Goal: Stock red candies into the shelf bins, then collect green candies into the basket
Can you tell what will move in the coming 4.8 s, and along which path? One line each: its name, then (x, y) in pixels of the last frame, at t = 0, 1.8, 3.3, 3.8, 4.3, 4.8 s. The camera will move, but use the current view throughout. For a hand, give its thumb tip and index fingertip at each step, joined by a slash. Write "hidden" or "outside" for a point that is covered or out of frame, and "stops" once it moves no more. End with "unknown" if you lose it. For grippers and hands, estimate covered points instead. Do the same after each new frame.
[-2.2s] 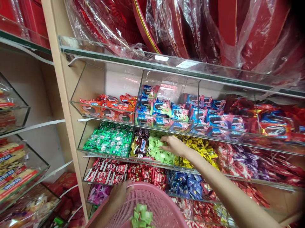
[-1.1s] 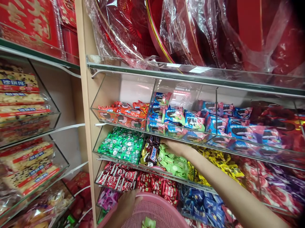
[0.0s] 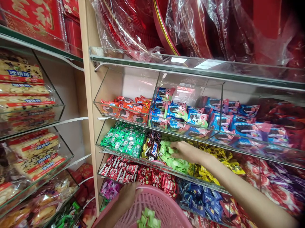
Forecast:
pink plastic basket: (145, 211) hidden outside outside outside outside
bunch of light green candies: (149, 219) outside outside outside outside outside
right hand: (172, 155)/(173, 153) outside outside outside unknown

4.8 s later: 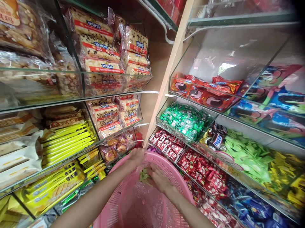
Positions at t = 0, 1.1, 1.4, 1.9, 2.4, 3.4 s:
pink plastic basket: (144, 195) (145, 198) (144, 198) (146, 193) (146, 188) (147, 178)
bunch of light green candies: (144, 175) (149, 178) (148, 177) (152, 168) stops
right hand: (149, 178)/(148, 176) (151, 172)/(155, 168) (156, 181)/(158, 180) (143, 192)/(139, 185) (186, 117)/(176, 112) (180, 111)/(177, 109)

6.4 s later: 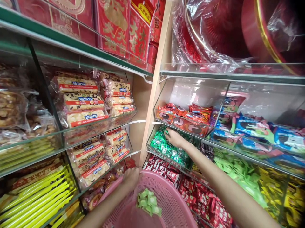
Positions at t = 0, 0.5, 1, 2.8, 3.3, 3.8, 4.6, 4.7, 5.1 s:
pink plastic basket: (147, 205) (144, 203) (143, 201) outside stops
handful of dark green candies: (166, 133) (163, 136) (162, 131) (118, 203) (117, 199) (120, 197) (117, 202) stops
right hand: (165, 134)/(164, 133) (160, 141)/(164, 140) (159, 132)/(164, 133) (126, 211)/(125, 200) (131, 210)/(124, 194) (136, 202)/(127, 195) (126, 219)/(124, 202) (125, 219)/(125, 204) (129, 206)/(126, 202)

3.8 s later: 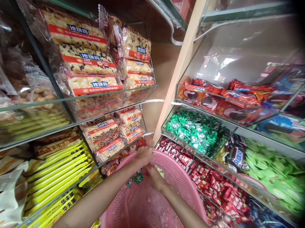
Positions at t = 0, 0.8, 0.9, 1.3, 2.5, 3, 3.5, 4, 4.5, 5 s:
pink plastic basket: (152, 195) (152, 196) (152, 197) (152, 197) (152, 195) (151, 188) (154, 183) (154, 180) (155, 178) (155, 176)
handful of dark green candies: (136, 179) (134, 185) (134, 185) (133, 183) stops
right hand: (147, 176)/(140, 170) (138, 188)/(136, 174) (138, 188)/(137, 176) (141, 178)/(138, 174) (136, 192)/(129, 192) (150, 175)/(140, 178) (170, 130)/(172, 122) (173, 131)/(171, 126) (176, 123)/(177, 123) (174, 125)/(171, 121)

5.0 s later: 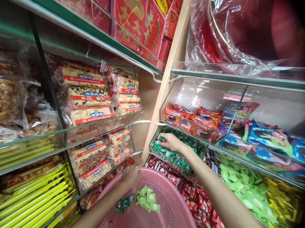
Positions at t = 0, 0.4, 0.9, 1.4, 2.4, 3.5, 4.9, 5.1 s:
handful of dark green candies: (161, 139) (160, 138) (168, 132) (165, 140) (163, 142) stops
right hand: (161, 144)/(158, 140) (156, 143)/(157, 141) (164, 133)/(166, 132) (161, 147)/(164, 145) stops

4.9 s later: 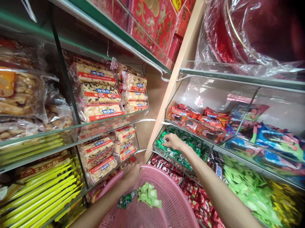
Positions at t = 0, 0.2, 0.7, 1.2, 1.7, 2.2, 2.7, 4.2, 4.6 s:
pink plastic basket: (148, 203) (148, 203) (148, 203) (146, 211) (144, 220) (143, 220) (143, 220) (147, 205) (148, 203)
handful of dark green candies: (165, 140) (165, 140) (165, 140) (168, 137) (139, 194) (132, 196) stops
right hand: (163, 144)/(169, 144) (164, 144)/(168, 144) (164, 142)/(168, 144) (167, 137)/(171, 141) (141, 198)/(141, 198) (137, 193)/(132, 193) (137, 199)/(132, 192) (193, 153)/(179, 147) (182, 158)/(177, 148)

